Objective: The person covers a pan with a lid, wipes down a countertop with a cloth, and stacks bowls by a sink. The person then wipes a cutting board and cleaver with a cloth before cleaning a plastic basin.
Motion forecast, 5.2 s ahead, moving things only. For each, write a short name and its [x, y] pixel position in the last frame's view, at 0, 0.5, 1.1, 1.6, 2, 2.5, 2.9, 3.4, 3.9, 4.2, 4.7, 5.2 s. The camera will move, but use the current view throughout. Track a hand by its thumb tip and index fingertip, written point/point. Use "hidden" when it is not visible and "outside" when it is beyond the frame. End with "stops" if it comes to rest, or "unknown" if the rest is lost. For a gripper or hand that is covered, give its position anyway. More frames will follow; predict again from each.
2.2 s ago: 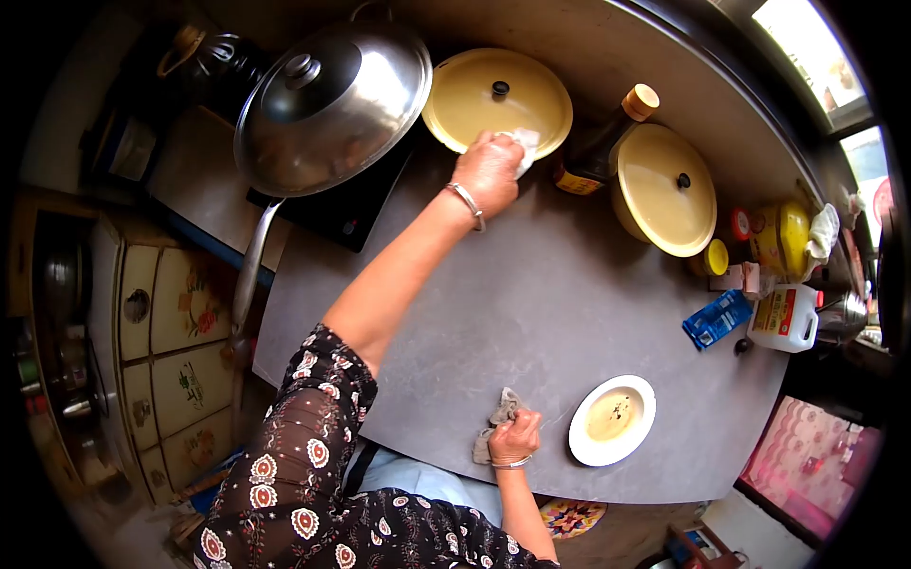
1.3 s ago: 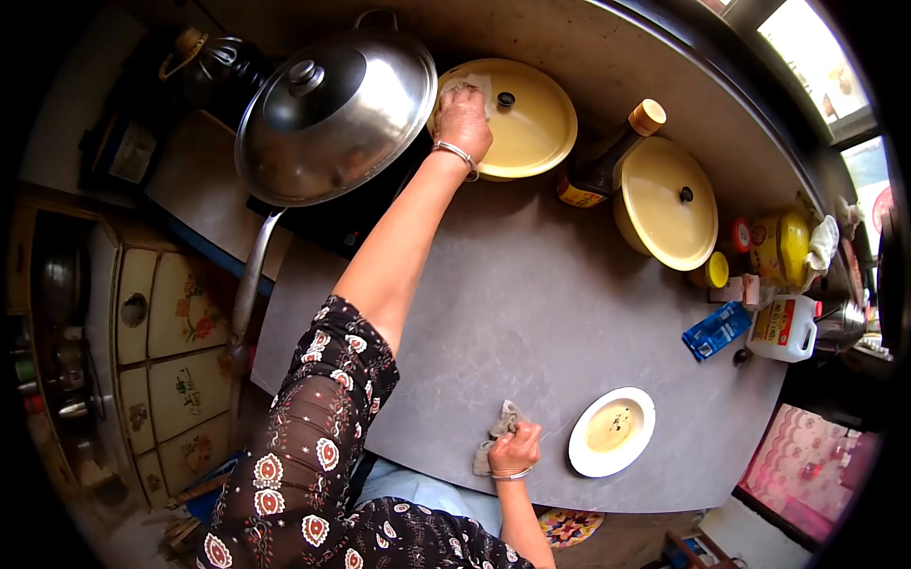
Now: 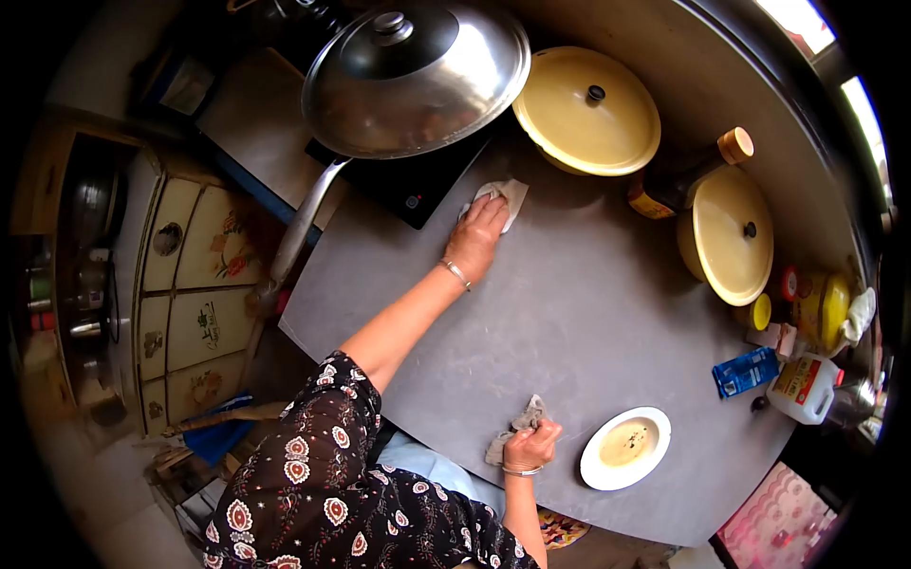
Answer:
white paper wipe: [503, 198] [475, 112] [505, 83] [377, 174] [456, 200] [485, 194] [508, 190] [609, 260] [559, 225] [661, 356] [486, 251] [405, 315]
left hand: [491, 224]/[506, 211] [463, 149]/[469, 135] [500, 120]/[504, 114] [369, 209]/[379, 186] [415, 220]/[431, 205] [380, 177]/[389, 160] [486, 215]/[501, 195] [590, 307]/[607, 274] [559, 276]/[577, 245] [638, 390]/[664, 374] [483, 309]/[494, 274] [405, 360]/[395, 330]

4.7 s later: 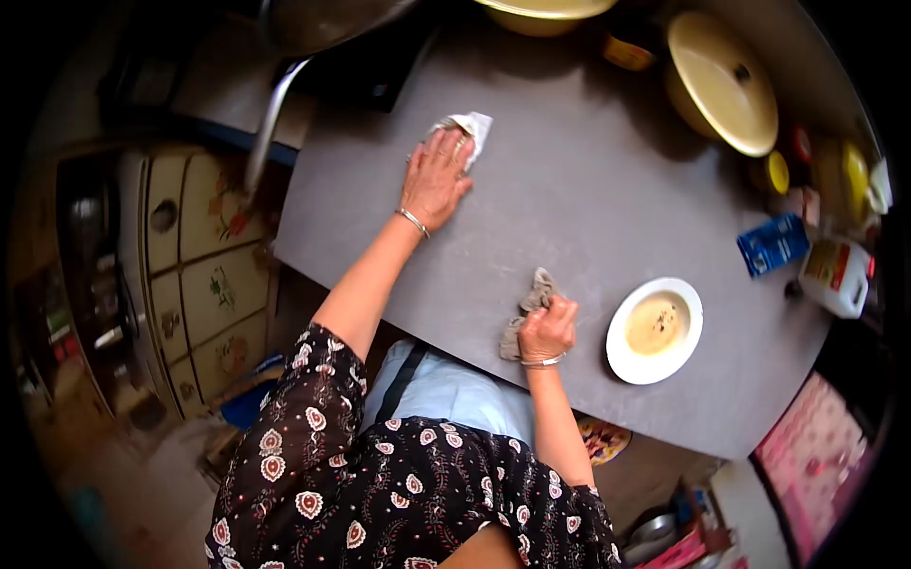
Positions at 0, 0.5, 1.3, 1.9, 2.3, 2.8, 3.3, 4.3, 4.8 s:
white paper wipe: [465, 134] [402, 215] [412, 265] [575, 301] [566, 224] stops
gray-brown dishcloth: [530, 309] [531, 311] [541, 314] [609, 424] [659, 430] [661, 355] [632, 395] [591, 395] [602, 443]
white enamel bowl with dark chips: [655, 330] [655, 330] [655, 330] [655, 330] [653, 326] [649, 354] [632, 370] [618, 362] [632, 371]
left hand: [464, 180]/[468, 141] [397, 254]/[381, 223] [421, 318]/[413, 281] [568, 360]/[588, 338] [616, 340]/[610, 333] [622, 380]/[629, 368] [597, 385]/[608, 374] [576, 377]/[588, 365] [583, 374]/[591, 361]
right hand: [544, 311]/[552, 298] [546, 312]/[554, 299] [551, 299]/[561, 301] [640, 421]/[631, 425] [691, 438]/[681, 433] [660, 355]/[677, 354] [634, 397]/[638, 387] [590, 402]/[600, 397] [630, 426]/[633, 412]

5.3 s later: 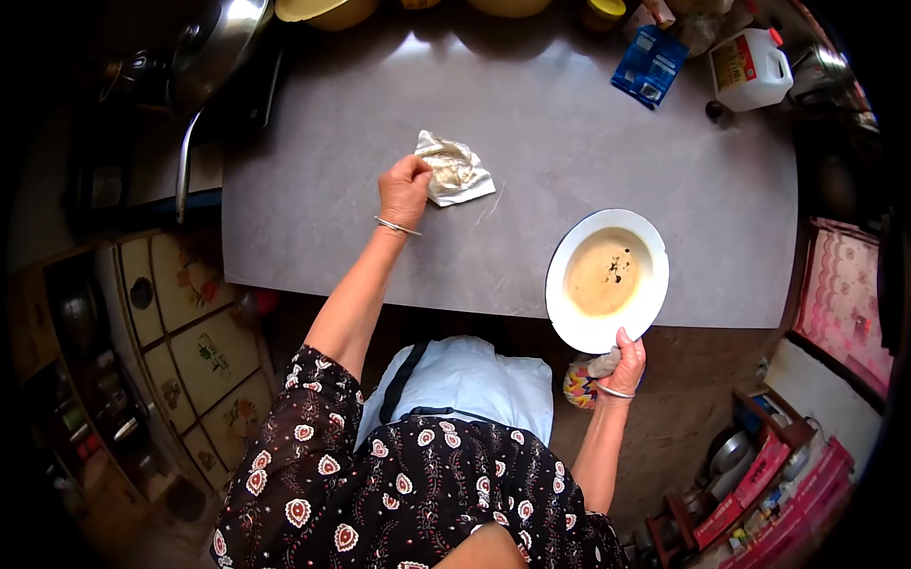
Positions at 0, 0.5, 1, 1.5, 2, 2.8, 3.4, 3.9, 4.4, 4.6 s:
white paper wipe: [453, 169] [426, 164] [430, 176] [492, 177] [460, 230] [535, 260] [591, 180] [388, 63] [583, 71] hidden
gray-brown dishcloth: [602, 364] [597, 362] [594, 354] [594, 355] [593, 354] [598, 357] [621, 376] [616, 353] [600, 330] [598, 321]
white enamel bowl with dark chips: [606, 280] [601, 277] [594, 269] [595, 270] [599, 266] [603, 271] [635, 295] [627, 275] [624, 257] [619, 246]
left hand: [431, 175]/[432, 175] [410, 175]/[410, 175] [410, 196]/[407, 192] [473, 191]/[484, 180] [443, 224]/[440, 204] [523, 273]/[533, 248] [587, 215]/[598, 180] [418, 71]/[393, 52] [583, 72]/[583, 43] [499, 53]/[500, 27]
right hand: [623, 330]/[623, 313] [617, 325]/[617, 308] [612, 317]/[610, 300] [612, 318]/[609, 301] [613, 317]/[609, 300] [617, 320]/[615, 303] [645, 344]/[644, 326] [640, 319]/[638, 302] [634, 292]/[629, 279] [629, 287]/[625, 275]

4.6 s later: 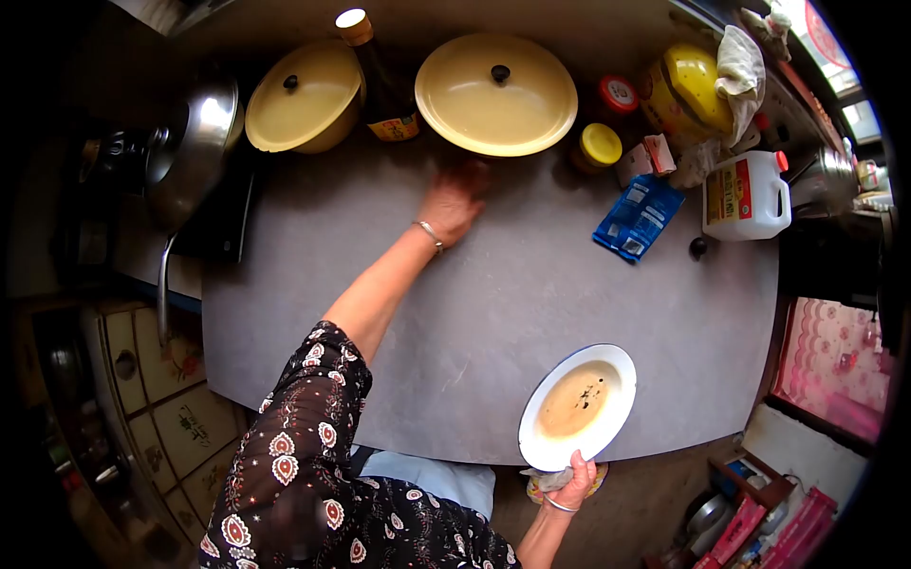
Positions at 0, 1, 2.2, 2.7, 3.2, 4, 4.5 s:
white paper wipe: hidden hidden [538, 266] [547, 401] [531, 511] outside outside
gray-brown dishcloth: [548, 479] [524, 494] [532, 497] [512, 561] outside outside outside
white enamel bowl with dark chips: [578, 407] [555, 423] [561, 419] [571, 516] outside outside outside
left hand: [480, 205]/[484, 172] [420, 146]/[416, 117] [522, 280]/[540, 260] [527, 402]/[548, 406] [520, 509]/[542, 512] outside outside
right hand: [578, 454]/[578, 437] [555, 468]/[559, 448] [557, 472]/[561, 458] [541, 553]/[546, 539] outside outside outside

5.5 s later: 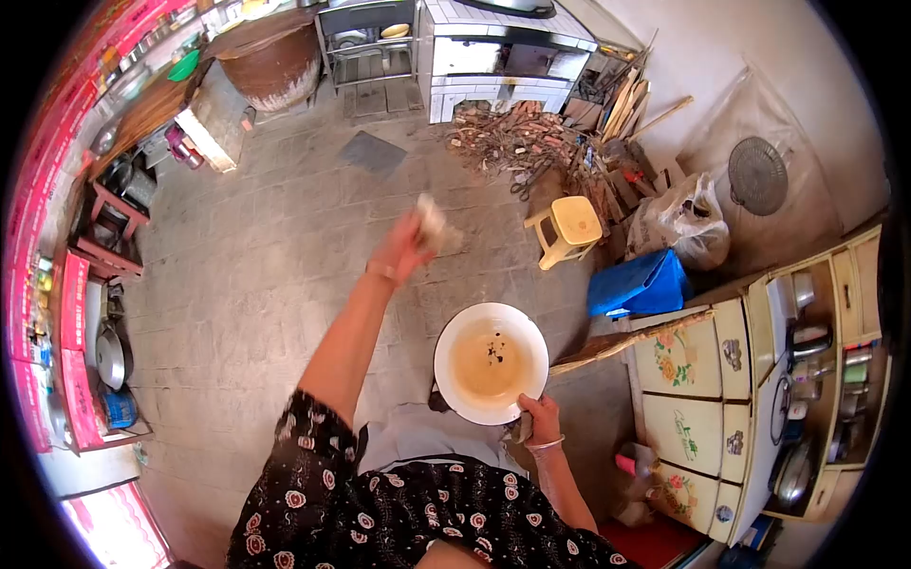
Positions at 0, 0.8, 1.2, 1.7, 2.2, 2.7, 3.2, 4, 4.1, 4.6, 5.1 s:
gray-brown dishcloth: [520, 427] [488, 184] [498, 81] [375, 55] [364, 34] [335, 11] [295, 12] [282, 5] [283, 7] [284, 6] [279, 16]
white enamel bowl with dark chips: [491, 363] [451, 121] [430, 67] [374, 39] [322, 21] [291, 11] [237, 20] [231, 24] [231, 25] [229, 24] [250, 14]
round white enamel bowl: hidden hidden hidden [233, 23] [233, 23] [233, 23] [233, 23] [233, 23] [233, 23] [233, 23] [254, 19]
left hand: [416, 220]/[427, 214] [411, 128]/[426, 135] [418, 82]/[419, 81] [364, 52]/[368, 52] [316, 30]/[317, 30] [289, 15]/[287, 18] [234, 23]/[233, 26] [226, 28]/[225, 31] [225, 29]/[224, 32] [220, 30]/[219, 31] [238, 19]/[237, 20]
right hand: [522, 394]/[520, 383] [483, 150]/[485, 150] [492, 71]/[496, 71] [381, 52]/[376, 48] [360, 19]/[358, 24] [333, 1]/[332, 5] [294, 4]/[294, 7] outside/[284, 1] outside/[285, 2] outside/[286, 2] [277, 10]/[279, 12]

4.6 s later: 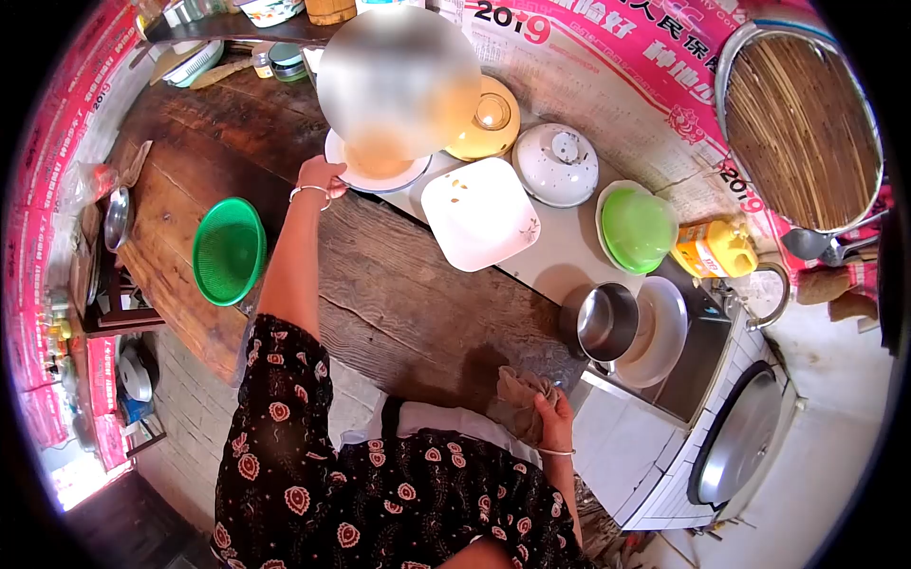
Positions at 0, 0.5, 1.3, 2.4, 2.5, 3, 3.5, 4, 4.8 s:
gray-brown dishcloth: [522, 398] [498, 370] [487, 357] stops
white enamel bowl with dark chips: [377, 149] [443, 210] [483, 218] [498, 223] [498, 224] [517, 245] [569, 253] [583, 245] [603, 262]
round white enamel bowl: [394, 175] [447, 226] hidden hidden hidden hidden hidden hidden hidden
square white floral dish: [480, 213] [480, 213] [481, 189] [519, 171] [518, 171] [570, 244] [600, 211] [590, 289] hidden
light green plastic bowl: [638, 228] [638, 228] [638, 228] [639, 215] [640, 214] [645, 232] [656, 237] [640, 239] [636, 232]
white scalloped plate: [606, 245] [606, 245] [606, 245] [621, 249] [622, 250] [627, 269] [637, 278] [626, 284] [622, 274]
left hand: [343, 163]/[341, 161] [395, 223]/[395, 212] [450, 237]/[444, 233] [471, 240]/[465, 230] [472, 242]/[465, 232] [489, 264]/[484, 255] [541, 263]/[538, 252] [579, 249]/[577, 238] [591, 231]/[591, 220]
right hand: [539, 394]/[539, 385] [504, 374]/[508, 362] [654, 301]/[651, 295] [663, 248]/[645, 244] [662, 250]/[645, 247] [666, 270]/[654, 262] [677, 274]/[666, 265] [671, 272]/[658, 268] [665, 260]/[651, 265]

